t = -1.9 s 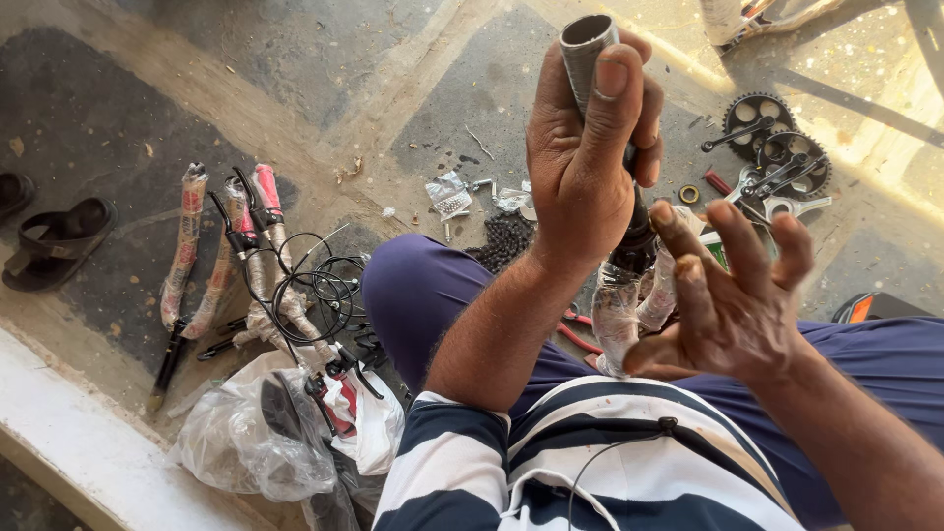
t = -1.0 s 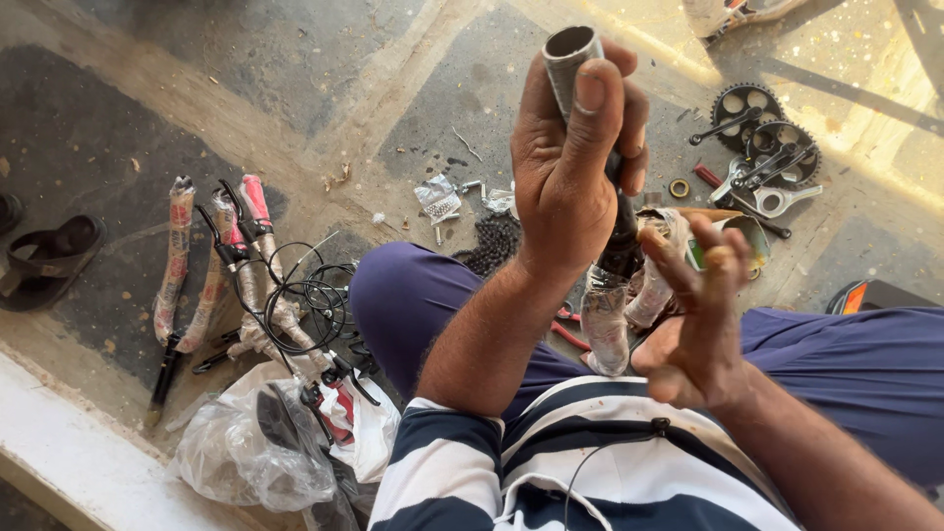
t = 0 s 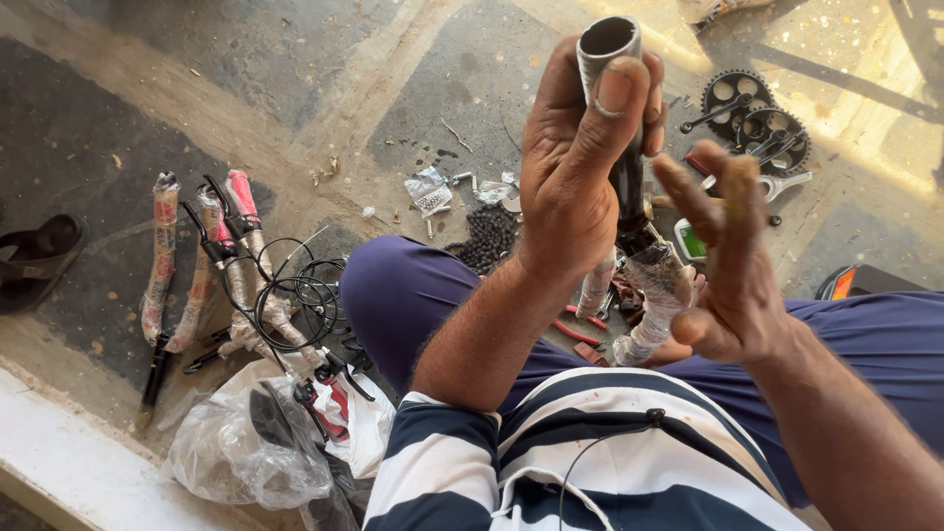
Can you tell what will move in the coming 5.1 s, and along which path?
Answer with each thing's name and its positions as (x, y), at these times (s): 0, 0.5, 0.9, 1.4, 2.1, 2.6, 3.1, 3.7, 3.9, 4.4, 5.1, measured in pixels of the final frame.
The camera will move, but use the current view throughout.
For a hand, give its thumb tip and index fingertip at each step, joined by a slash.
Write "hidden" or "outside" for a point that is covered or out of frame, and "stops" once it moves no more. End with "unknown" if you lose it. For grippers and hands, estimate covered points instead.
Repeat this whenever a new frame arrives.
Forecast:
bicycle fork with plastic-wrapped legs: (631, 221) (634, 225) (625, 223) (632, 221) (639, 197) (622, 205) (623, 221) (639, 212) (637, 208) (638, 209) (624, 216)
left hand: (613, 100)/(632, 94) (611, 103)/(639, 96) (592, 97)/(628, 98) (605, 102)/(639, 93) (615, 118)/(672, 73) (626, 87)/(629, 86) (628, 95)/(632, 76) (648, 106)/(692, 72) (649, 101)/(669, 67) (648, 98)/(669, 74) (627, 90)/(643, 79)
right hand: (649, 343)/(704, 193) (834, 272)/(654, 166) (698, 320)/(645, 177) (648, 321)/(644, 181) (651, 312)/(705, 136) (612, 321)/(680, 188) (605, 328)/(676, 202) (624, 327)/(696, 191) (637, 353)/(725, 190) (768, 299)/(718, 185) (632, 340)/(689, 183)

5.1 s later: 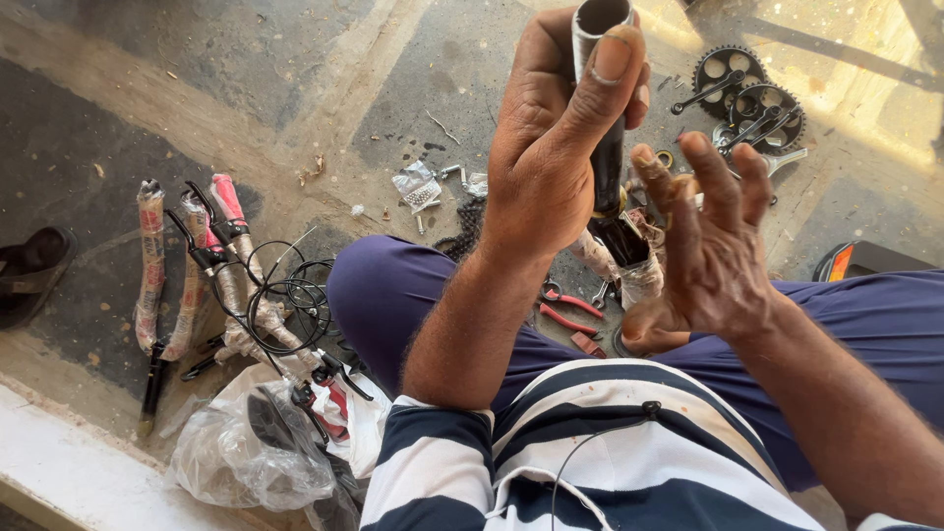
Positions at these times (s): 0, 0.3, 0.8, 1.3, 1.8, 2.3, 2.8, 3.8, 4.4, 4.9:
bicycle fork with plastic-wrapped legs: (606, 211) (594, 210) (588, 202) (582, 201) (577, 183) (577, 188) (582, 176) (586, 182) (581, 157) (586, 92)
left hand: (602, 73)/(622, 57) (583, 61)/(598, 54) (574, 54)/(585, 49) (564, 55)/(575, 47) (566, 52)/(563, 27) (574, 48)/(564, 35) (581, 50)/(560, 35) (583, 52)/(559, 53) (562, 56)/(529, 34) (569, 44)/(518, 63)
right hand: (624, 334)/(678, 168) (633, 351)/(631, 176) (719, 286)/(615, 183) (602, 300)/(602, 162) (597, 311)/(636, 159) (585, 320)/(617, 199) (610, 285)/(645, 171) (588, 277)/(639, 165) (619, 283)/(684, 173) (748, 263)/(746, 220)

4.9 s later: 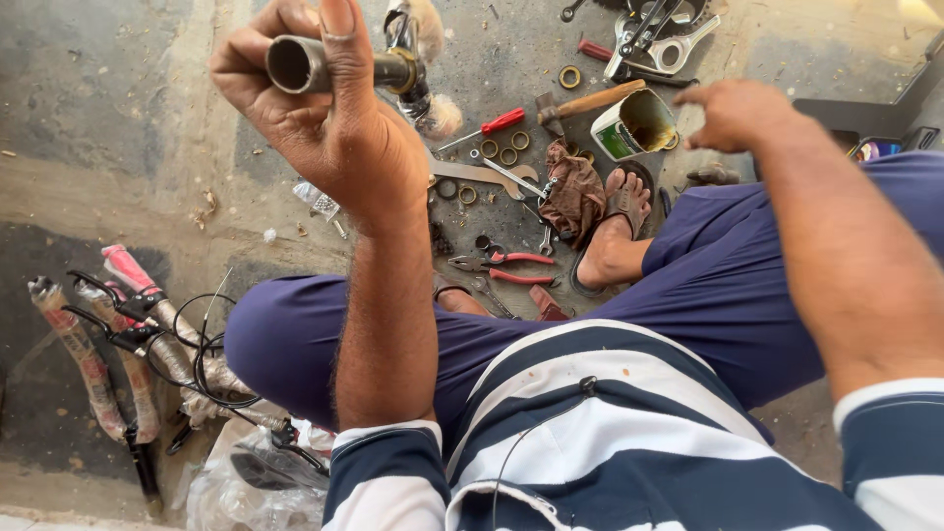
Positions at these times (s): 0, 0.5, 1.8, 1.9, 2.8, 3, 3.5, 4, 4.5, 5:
bicycle fork with plastic-wrapped legs: (398, 71) (405, 46) (419, 192) (418, 194) (417, 196) (412, 197) (411, 200) (399, 203) (412, 175) (396, 172)
left hand: (345, 19)/(297, 62) (367, 2)/outside (452, 237)/(417, 214) (454, 239)/(417, 217) (463, 250)/(414, 221) (454, 238)/(409, 219) (457, 242)/(409, 224) (438, 241)/(396, 227) (452, 230)/(415, 217) (455, 225)/(415, 215)
right hand: (687, 152)/(677, 102) (657, 177)/(659, 145) (480, 360)/(424, 261) (490, 337)/(434, 261) (472, 352)/(406, 240) (475, 381)/(394, 282) (481, 382)/(420, 254) (517, 327)/(474, 271) (678, 163)/(645, 117) (655, 178)/(652, 141)

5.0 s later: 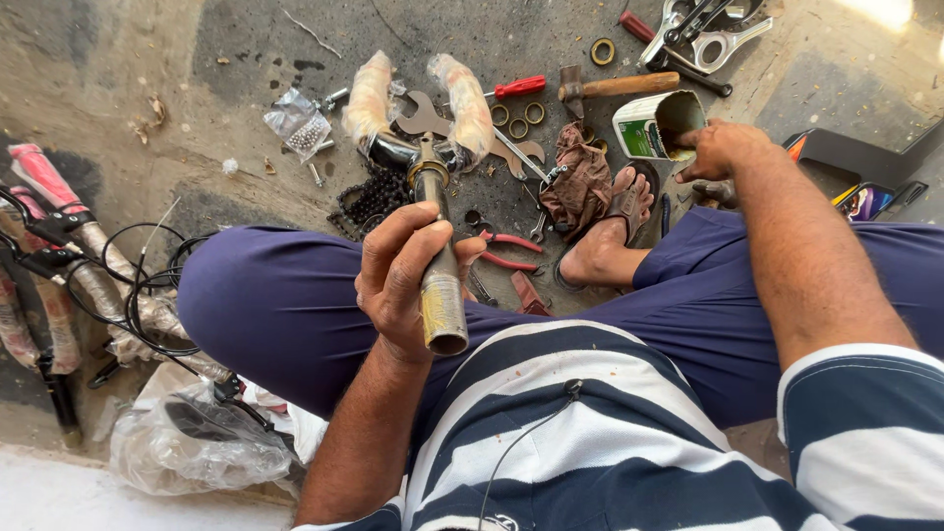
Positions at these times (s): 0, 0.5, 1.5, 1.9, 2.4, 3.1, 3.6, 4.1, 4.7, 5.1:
bicycle fork with plastic-wrapped legs: (428, 174) (424, 181) (413, 201) (445, 213) (457, 220) (447, 232) (407, 226) (398, 228) (409, 229) (395, 192)
white and green grease tin: (658, 127) (671, 126) (672, 128) (679, 151) stops
left hand: (487, 244)/(445, 231) (486, 243)/(447, 229) (473, 241)/(434, 232) (469, 256)/(462, 232) (476, 265)/(478, 243) (487, 275)/(478, 250) (464, 261)/(437, 252) (468, 263)/(423, 258) (468, 266)/(436, 261) (444, 233)/(431, 212)
right hand: (676, 183)/(679, 141) (691, 188)/(678, 146) (710, 180)/(696, 139) (616, 267)/(579, 202) (541, 368)/(526, 306) (559, 388)/(540, 246) (585, 370)/(574, 222) (538, 350)/(557, 264) (543, 383)/(515, 251) (586, 349)/(592, 196)

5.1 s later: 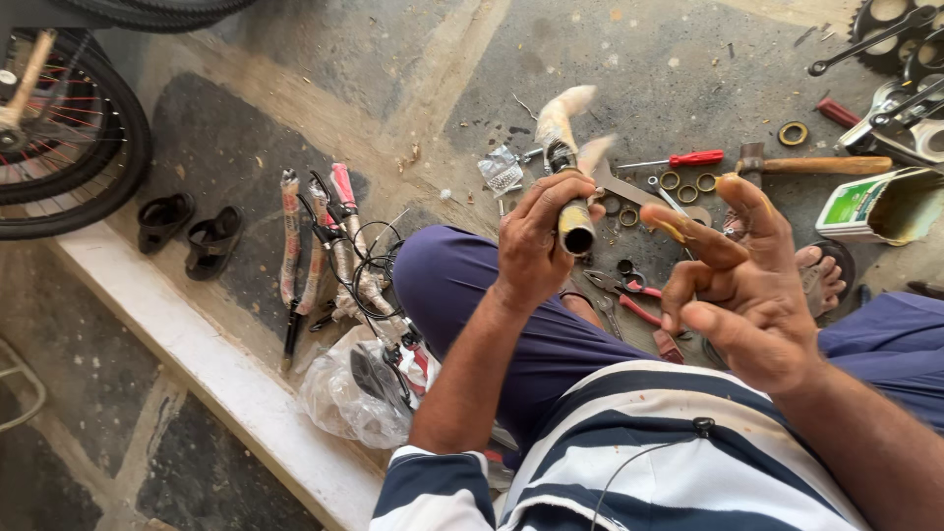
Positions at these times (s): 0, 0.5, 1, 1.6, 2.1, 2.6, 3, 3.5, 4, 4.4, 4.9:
bicycle fork with plastic-wrapped legs: (566, 167) (586, 173) (589, 177) (595, 181) (603, 186) (579, 178) (598, 185) (602, 189) (606, 193) (604, 189) (592, 187)
left hand: (596, 210)/(589, 185) (596, 209)/(577, 185) (603, 211)/(588, 189) (608, 212)/(592, 185) (624, 236)/(633, 202) (608, 220)/(601, 191) (616, 218)/(602, 189) (624, 221)/(605, 194) (626, 223)/(603, 197) (627, 220)/(601, 193) (608, 214)/(580, 192)
right hand: (692, 312)/(729, 180) (565, 303)/(603, 188) (586, 293)/(618, 169) (579, 312)/(623, 212) (657, 298)/(658, 166) (642, 311)/(647, 184) (616, 337)/(646, 218) (647, 309)/(595, 222) (613, 323)/(592, 220) (604, 351)/(598, 247) (774, 226)/(767, 172)

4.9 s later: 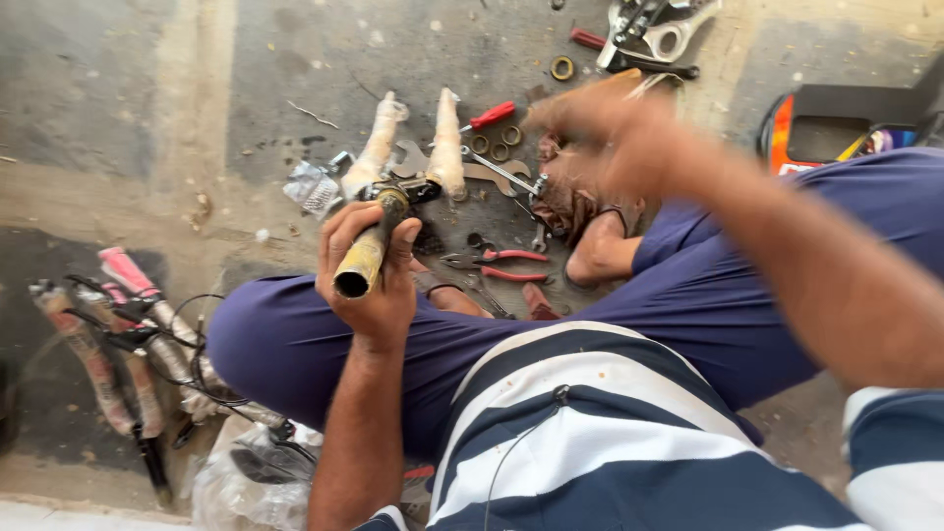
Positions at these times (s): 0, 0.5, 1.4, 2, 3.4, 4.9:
bicycle fork with plastic-wrapped legs: (391, 201) (402, 177) (397, 159) (393, 167) (409, 197) (408, 197)
white and green grease tin: (652, 117) (652, 117) (663, 105) (673, 114) (631, 129) (631, 129)
left hand: (419, 221)/(381, 210) (444, 208)/(400, 192) (450, 208)/(407, 186) (440, 197)/(398, 184) (438, 234)/(406, 206) (427, 228)/(406, 199)
right hand: (572, 171)/(547, 124) (706, 166)/(678, 114) (680, 161)/(698, 130) (703, 158)/(705, 128) (447, 322)/(394, 223) (441, 355)/(408, 217)

